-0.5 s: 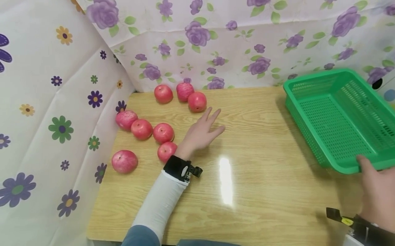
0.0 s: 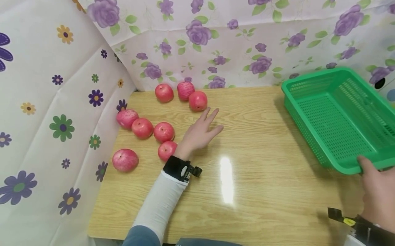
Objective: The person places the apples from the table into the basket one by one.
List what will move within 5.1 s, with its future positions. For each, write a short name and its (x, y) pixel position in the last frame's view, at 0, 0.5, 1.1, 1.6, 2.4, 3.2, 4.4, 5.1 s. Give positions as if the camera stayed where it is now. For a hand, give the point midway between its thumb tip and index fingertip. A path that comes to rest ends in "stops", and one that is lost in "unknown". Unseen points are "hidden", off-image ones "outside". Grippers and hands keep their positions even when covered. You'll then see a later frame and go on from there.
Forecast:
green plastic basket: hidden hidden (296, 127) (277, 128) (272, 128) stops
left hand: (218, 117) (218, 118) (221, 123) (218, 133) (213, 135) (202, 133) (176, 153) (180, 156)

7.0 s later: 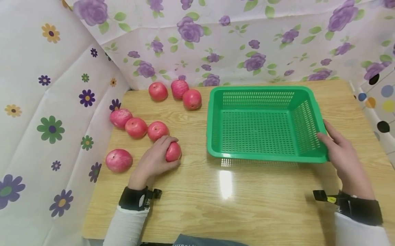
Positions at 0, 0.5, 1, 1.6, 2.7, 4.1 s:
red apple: (171, 151) (175, 145) (177, 142) (182, 136) (267, 123) (298, 142)
left hand: (177, 149) (180, 144) (182, 141) (190, 134) (271, 128) (303, 144)

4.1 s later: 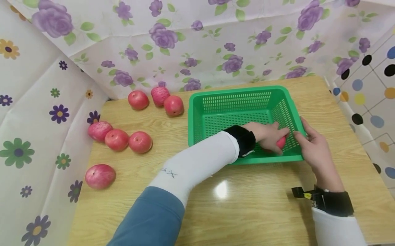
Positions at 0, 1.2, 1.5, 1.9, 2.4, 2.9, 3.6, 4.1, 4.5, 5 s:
left hand: (283, 143) (282, 143) (281, 143) (280, 142) (277, 138) (272, 138) (270, 136) (265, 127) (251, 118) (218, 112)

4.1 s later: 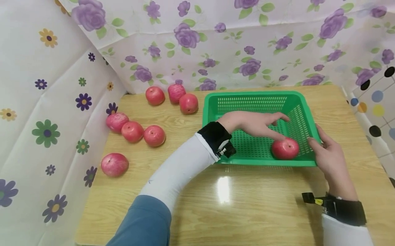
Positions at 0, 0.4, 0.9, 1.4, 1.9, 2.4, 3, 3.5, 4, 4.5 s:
red apple: (188, 104) (188, 104) (188, 104) (188, 104) (188, 104) (188, 104) (190, 104) (190, 107) (191, 111) (192, 112)
left hand: (281, 129) (269, 119) (237, 111) (190, 116) (185, 112) (194, 102) (191, 104) (192, 105) (193, 111) (193, 114)

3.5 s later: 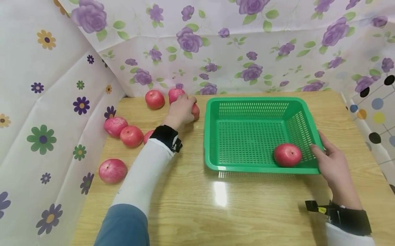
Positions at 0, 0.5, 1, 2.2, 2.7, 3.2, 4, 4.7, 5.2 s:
red apple: (191, 111) (193, 115) (194, 117) (193, 114) (191, 112) (190, 107) (200, 107) (239, 108) (259, 110)
left hand: (193, 109) (195, 115) (195, 118) (195, 114) (193, 112) (192, 104) (201, 104) (240, 108) (258, 113)

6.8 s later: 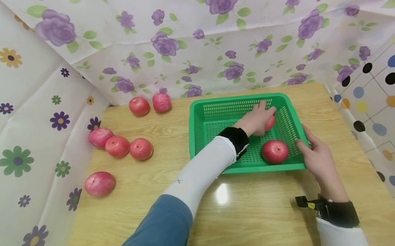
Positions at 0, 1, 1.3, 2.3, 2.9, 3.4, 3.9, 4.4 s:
left hand: (265, 123) (271, 121) (270, 122) (270, 120) (269, 120) (268, 118) (263, 115) (256, 113)

